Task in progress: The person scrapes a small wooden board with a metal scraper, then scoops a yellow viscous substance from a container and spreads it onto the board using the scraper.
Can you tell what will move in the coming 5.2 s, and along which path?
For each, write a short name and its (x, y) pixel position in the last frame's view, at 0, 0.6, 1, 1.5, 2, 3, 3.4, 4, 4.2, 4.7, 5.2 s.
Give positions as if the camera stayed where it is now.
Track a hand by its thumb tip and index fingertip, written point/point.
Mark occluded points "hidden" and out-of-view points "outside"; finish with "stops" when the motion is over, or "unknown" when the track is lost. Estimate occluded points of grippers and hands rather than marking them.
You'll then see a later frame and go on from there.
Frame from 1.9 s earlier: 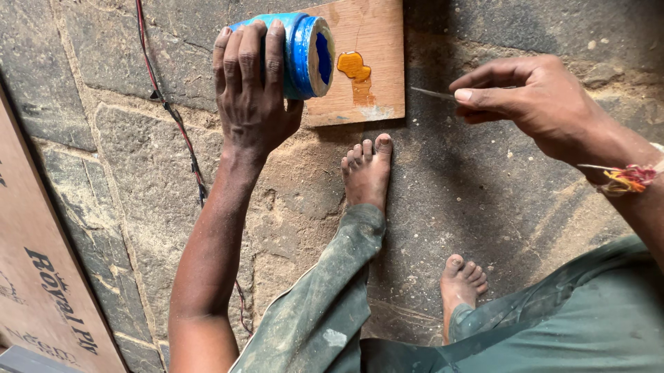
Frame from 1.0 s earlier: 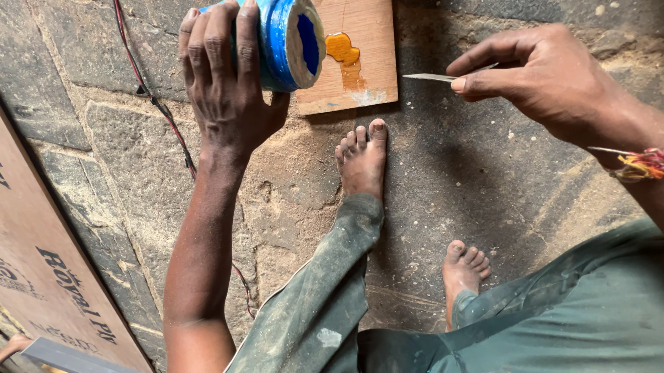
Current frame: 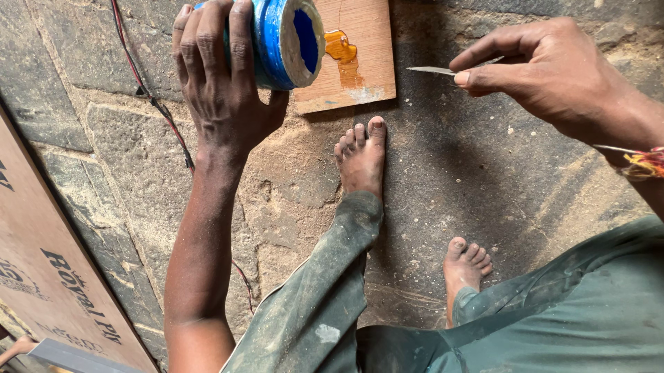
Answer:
blue plastic jar: (266, 42) (261, 42) (268, 53) (264, 54) (269, 64) (283, 77) (283, 75) (286, 80) (286, 77) (270, 76) (280, 82)
flat metal scraper: (447, 72) (449, 73) (451, 74) (452, 75) (401, 54) (347, 62) (339, 69) (334, 73) (330, 72) (351, 84) (378, 97)
left hand: (278, 79)/(239, 9) (271, 77)/(233, 10) (283, 85)/(239, 24) (276, 89)/(234, 24) (283, 93)/(241, 32) (284, 100)/(251, 47) (289, 97)/(244, 50) (287, 98)/(250, 55) (286, 99)/(245, 56) (283, 97)/(214, 65) (294, 104)/(222, 68)
right hand: (467, 82)/(462, 70) (471, 85)/(465, 71) (473, 87)/(469, 73) (475, 89)/(471, 74) (427, 79)/(418, 56) (366, 76)/(358, 66) (358, 85)/(350, 76) (346, 88)/(342, 78) (345, 92)/(338, 79) (367, 99)/(360, 86) (395, 119)/(387, 104)

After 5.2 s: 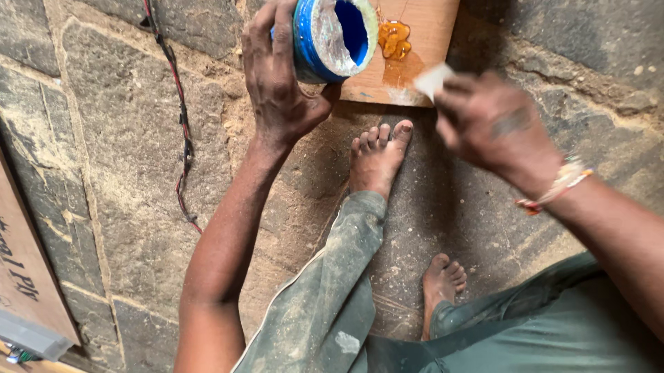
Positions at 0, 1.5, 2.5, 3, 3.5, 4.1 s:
blue plastic jar: (326, 39) (371, 25) outside stops
flat metal scraper: (436, 83) (515, 84) outside hidden hidden (427, 29)
left hand: (341, 69)/(281, 4) (404, 86)/outside (623, 36)/outside (385, 92)/(333, 52) (388, 88)/(351, 58) (395, 90)/(372, 72)
right hand: (448, 112)/(443, 93) (523, 111)/(525, 89) outside unknown

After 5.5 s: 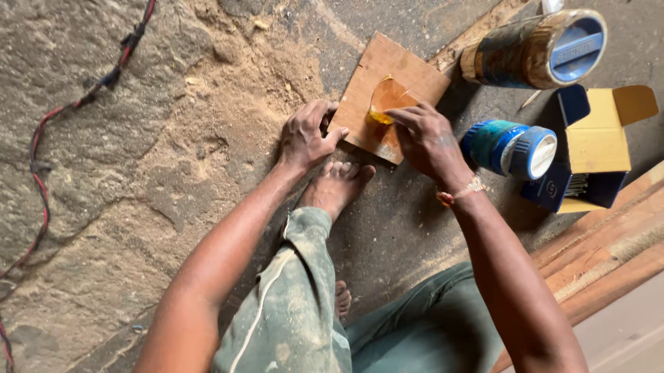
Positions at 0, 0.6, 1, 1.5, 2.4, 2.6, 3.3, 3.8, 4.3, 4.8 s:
flat metal scraper: (396, 114) (407, 115) (414, 91) (382, 144) (386, 124) (390, 150) (410, 105) (395, 117) (390, 109) (404, 93)
left hand: (344, 127)/(334, 104) (344, 125)/(332, 102) (343, 125)/(332, 102) (343, 123)/(330, 100) (344, 124)/(331, 100) (342, 125)/(331, 103) (339, 118)/(335, 104) stops
right hand: (401, 119)/(393, 106) (413, 132)/(406, 108) (417, 103)/(413, 86) (390, 162)/(381, 138) (397, 147)/(388, 125) (404, 165)/(397, 145) (404, 128)/(404, 106) (399, 128)/(400, 108) (392, 141)/(390, 118) (413, 111)/(404, 93)

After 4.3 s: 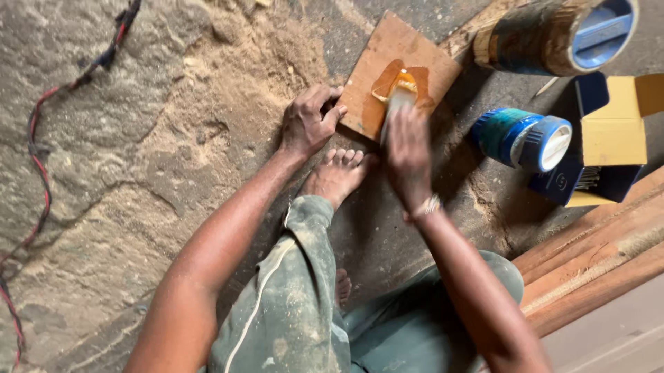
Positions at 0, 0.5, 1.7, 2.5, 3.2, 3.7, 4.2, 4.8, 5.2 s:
flat metal scraper: (399, 106) (416, 90) (385, 86) (415, 144) (405, 109) (401, 119) (400, 112) (395, 112) (394, 119)
right hand: (399, 139)/(399, 115) (423, 109)/(416, 91) (402, 102)/(388, 91) (425, 167)/(414, 144) (409, 135)/(409, 112) (398, 137)/(398, 123) (400, 140)/(400, 121) (392, 115)/(385, 123) (403, 155)/(396, 132)

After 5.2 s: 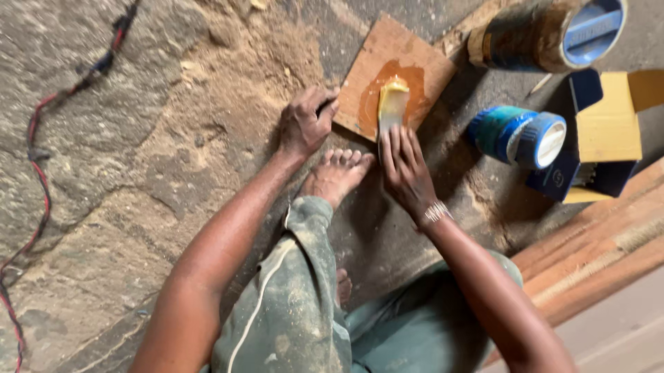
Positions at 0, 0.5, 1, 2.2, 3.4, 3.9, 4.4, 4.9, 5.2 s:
flat metal scraper: (391, 114) (394, 105) (395, 129) (423, 79) (399, 116) (406, 79) (402, 88) (383, 134) (390, 118)
right hand: (401, 149)/(393, 127) (388, 124)/(380, 116) (403, 155)/(393, 133) (422, 94)/(417, 85) (407, 125)/(401, 113) (403, 85)/(402, 78) (411, 111)/(402, 101) (400, 145)/(382, 135) (404, 149)/(393, 127)

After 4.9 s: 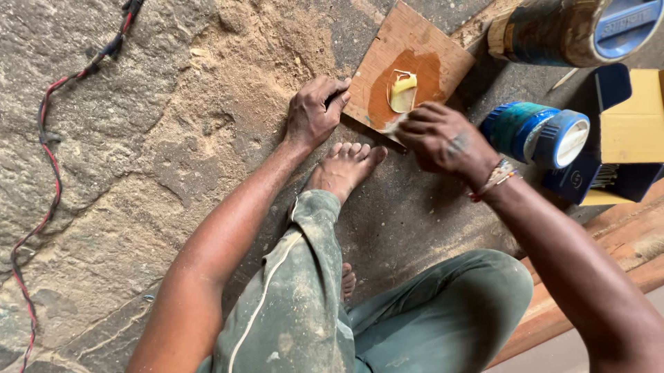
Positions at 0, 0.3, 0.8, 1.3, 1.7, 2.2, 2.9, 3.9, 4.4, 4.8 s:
flat metal scraper: (395, 126) (404, 109) (406, 118) (429, 87) (403, 158) (405, 108) hidden (399, 138) (383, 114) (418, 79)
right hand: (413, 138)/(395, 128) (417, 142)/(406, 119) (413, 130)/(406, 128) (435, 101)/(434, 86) (415, 172)/(409, 150) (405, 111)/(394, 111) (428, 149)/(425, 132) (416, 156)/(402, 131) (410, 120)/(384, 116) (433, 114)/(418, 94)

